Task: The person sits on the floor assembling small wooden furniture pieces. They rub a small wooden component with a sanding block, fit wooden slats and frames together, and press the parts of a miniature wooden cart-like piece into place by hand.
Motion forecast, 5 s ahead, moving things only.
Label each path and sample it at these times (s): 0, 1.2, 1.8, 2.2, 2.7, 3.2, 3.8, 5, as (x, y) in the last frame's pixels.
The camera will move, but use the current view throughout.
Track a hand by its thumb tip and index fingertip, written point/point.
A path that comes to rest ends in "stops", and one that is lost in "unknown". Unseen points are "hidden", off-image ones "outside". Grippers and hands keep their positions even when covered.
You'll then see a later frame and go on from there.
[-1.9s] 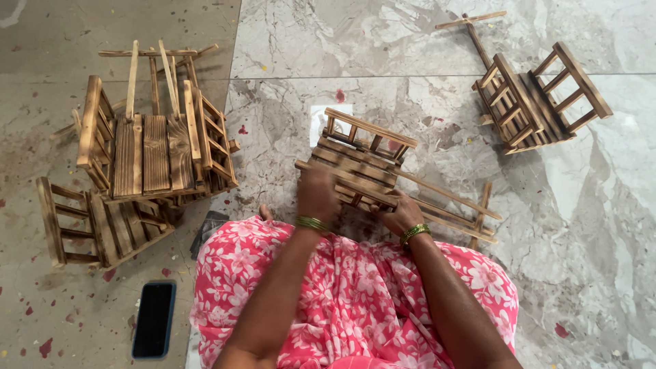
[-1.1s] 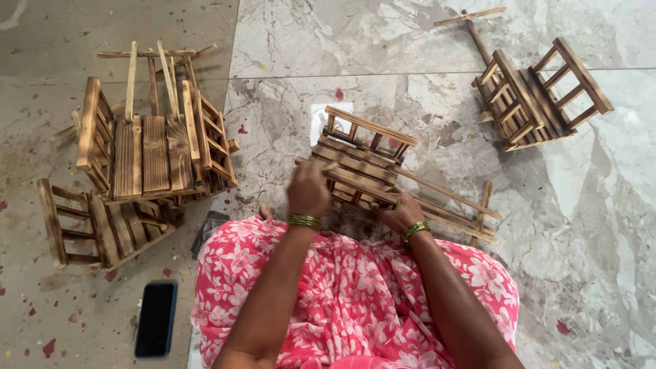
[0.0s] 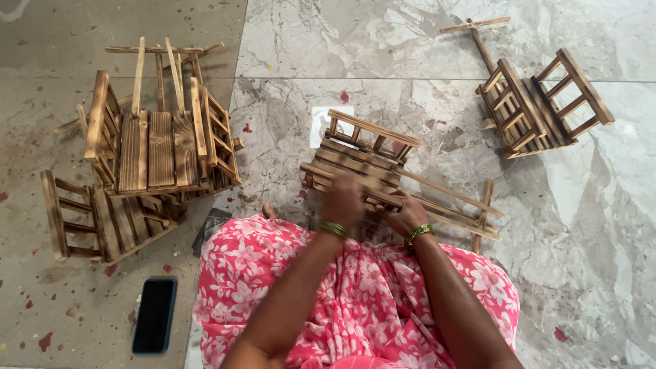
miniature wooden cart: (364, 172) (363, 173) (363, 172) (362, 172) (362, 172) (367, 172) (378, 169) (381, 174)
small dark sanding block: hidden (400, 205) (405, 206) (394, 199) (337, 175) (375, 193) (390, 184) (438, 199)
left hand: (354, 187)/(354, 183) (386, 207)/(387, 202) (393, 211)/(393, 205) (379, 205)/(383, 193) (325, 183)/(327, 178) (368, 199)/(370, 192) (370, 185)/(381, 171) (338, 188)/(338, 173)
right hand: (377, 210)/(391, 198) (384, 208)/(388, 202) (380, 205)/(387, 193) (377, 208)/(383, 200) (371, 213)/(385, 200) (384, 213)/(390, 199) (407, 191)/(419, 167) (439, 201)/(431, 195)

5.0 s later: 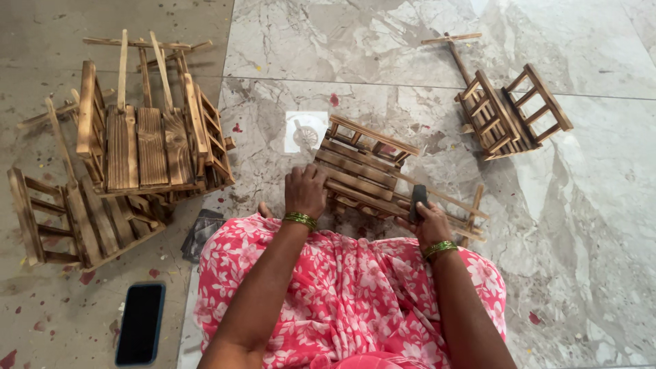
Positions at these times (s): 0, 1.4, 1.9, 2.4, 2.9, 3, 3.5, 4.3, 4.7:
miniature wooden cart: (366, 175) (356, 174) stops
small dark sanding block: (418, 200) (420, 177) (412, 183) (399, 192) (391, 196) (365, 211) (358, 211) (383, 201) (404, 187)
left hand: (325, 189)/(324, 175) (365, 223)/(368, 205) (364, 224)/(366, 206) (363, 223)/(364, 206) (357, 222)/(362, 206) (359, 222)/(359, 205) (361, 224)/(360, 207) (358, 222)/(356, 207) (344, 231)/(354, 214)
right hand: (420, 201)/(411, 196) (419, 187)/(415, 177) (416, 191)/(407, 184) (401, 194)/(394, 187) (391, 193)/(387, 189) (377, 203)/(373, 199) (371, 211)/(368, 209) (378, 200)/(370, 204) (410, 187)/(400, 187)

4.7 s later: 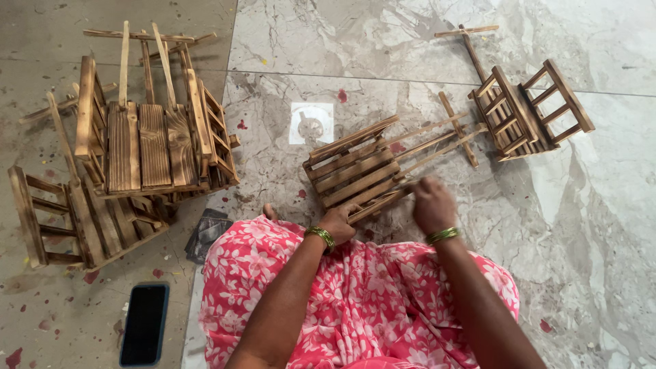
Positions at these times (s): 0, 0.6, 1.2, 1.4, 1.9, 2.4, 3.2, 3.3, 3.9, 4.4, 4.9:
miniature wooden cart: (362, 173) (364, 171) (365, 171) (365, 171) (362, 172) (362, 171) (360, 171) (360, 172) (364, 165) (368, 165) (368, 185)
small dark sanding block: (412, 186) (375, 202) (363, 210) (407, 188) (389, 196) (378, 201) (395, 189) (352, 213) (449, 183) (446, 177) (434, 173)
left hand: (350, 229)/(360, 212) (350, 227)/(353, 213) (351, 225)/(358, 212) (347, 227)/(356, 211) (346, 227)/(354, 213) (348, 225)/(353, 212) (345, 223)/(351, 207) (345, 223)/(348, 216) (352, 207)/(347, 191) (337, 177)/(332, 159) (310, 152)/(321, 160)
right hand: (418, 186)/(408, 185) (377, 208)/(375, 208) (371, 214)/(369, 204) (405, 194)/(404, 193) (392, 197)/(392, 201) (382, 204)/(381, 216) (396, 192)/(393, 194) (359, 216)/(365, 224) (450, 179)/(448, 175) (445, 175)/(442, 172) (433, 174)/(433, 168)

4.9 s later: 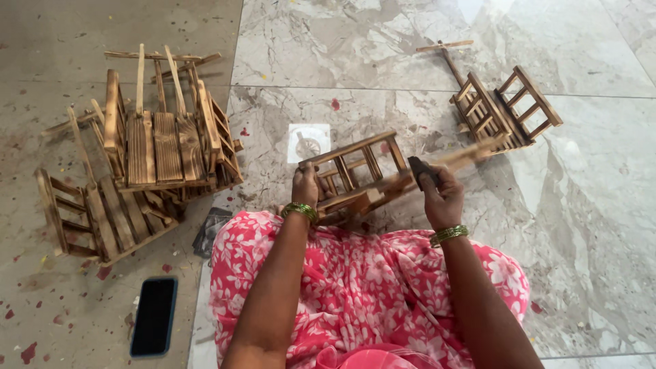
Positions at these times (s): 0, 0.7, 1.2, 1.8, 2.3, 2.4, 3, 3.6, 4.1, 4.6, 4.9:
miniature wooden cart: (363, 189) (370, 198) stops
small dark sanding block: (423, 172) (387, 166) (386, 173) (383, 204) (382, 205) (380, 202) (382, 183) (385, 175) (384, 176) (384, 176) (387, 195)
left hand: (308, 160)/(318, 167) (330, 167)/(317, 152) (330, 171)/(321, 153) (328, 170)/(318, 153) (327, 171)/(317, 154) (327, 171)/(316, 153) (331, 174)/(322, 154) (331, 176)/(322, 156) (332, 175)/(323, 156) (333, 175)/(324, 155) (329, 172)/(317, 152)
right hand: (423, 174)/(422, 168) (392, 174)/(387, 169) (391, 181)/(387, 179) (390, 206)/(384, 204) (391, 209)/(383, 205) (389, 204)/(383, 202) (385, 195)/(384, 184) (395, 183)/(388, 178) (395, 184)/(387, 179) (395, 183)/(389, 180) (388, 203)/(386, 194)

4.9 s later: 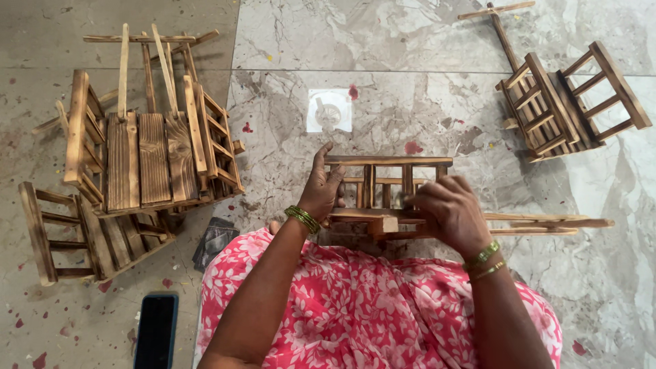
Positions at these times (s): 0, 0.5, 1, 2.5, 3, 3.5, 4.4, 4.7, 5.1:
miniature wooden cart: (391, 201) (390, 200) (389, 200) (390, 201) (375, 200) (381, 190) stops
small dark sanding block: (410, 201) (409, 201) (408, 201) (405, 206) (455, 183) (432, 169) (421, 162) (432, 175) (421, 191)
left hand: (344, 169)/(332, 143) (344, 168)/(332, 144) (344, 168)/(332, 143) (344, 169)/(332, 144) (328, 155)/(311, 129) (393, 203)/(377, 157) (382, 204)/(372, 164) stops
right hand: (410, 211)/(409, 200) (412, 213)/(410, 200) (413, 212)/(408, 202) (411, 207)/(406, 204) (459, 189)/(456, 181) (443, 176)/(437, 167) (431, 167)/(425, 162) (432, 177)/(426, 175) (428, 192)/(421, 190)

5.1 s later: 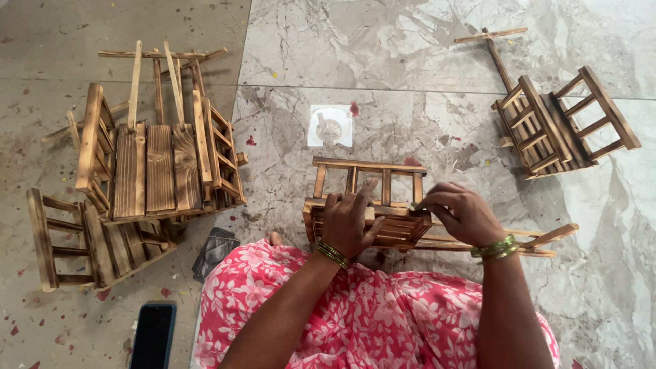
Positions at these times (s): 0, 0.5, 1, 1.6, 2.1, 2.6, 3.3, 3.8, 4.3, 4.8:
miniature wooden cart: (376, 206) (384, 207) (395, 205) (404, 201) (406, 206) (401, 205) stops
small dark sanding block: (419, 206) (446, 184) (442, 196) (428, 189) (444, 182) (441, 181) (442, 181) (429, 189) (442, 178) (434, 189)
left hand: (382, 217)/(372, 178) (391, 216)/(381, 177) (349, 179)/(313, 161) (358, 201)/(355, 195) (370, 206)/(365, 203) (366, 205)/(362, 203) (359, 207)/(356, 205) stops
right hand: (426, 207)/(419, 205) (450, 190)/(444, 183) (447, 207)/(445, 196) (436, 194)/(431, 189) (447, 186)/(436, 186) (449, 184)/(445, 186) (449, 189)/(441, 188) (443, 189)/(430, 188) (451, 186)/(435, 187) (434, 196)/(424, 195)

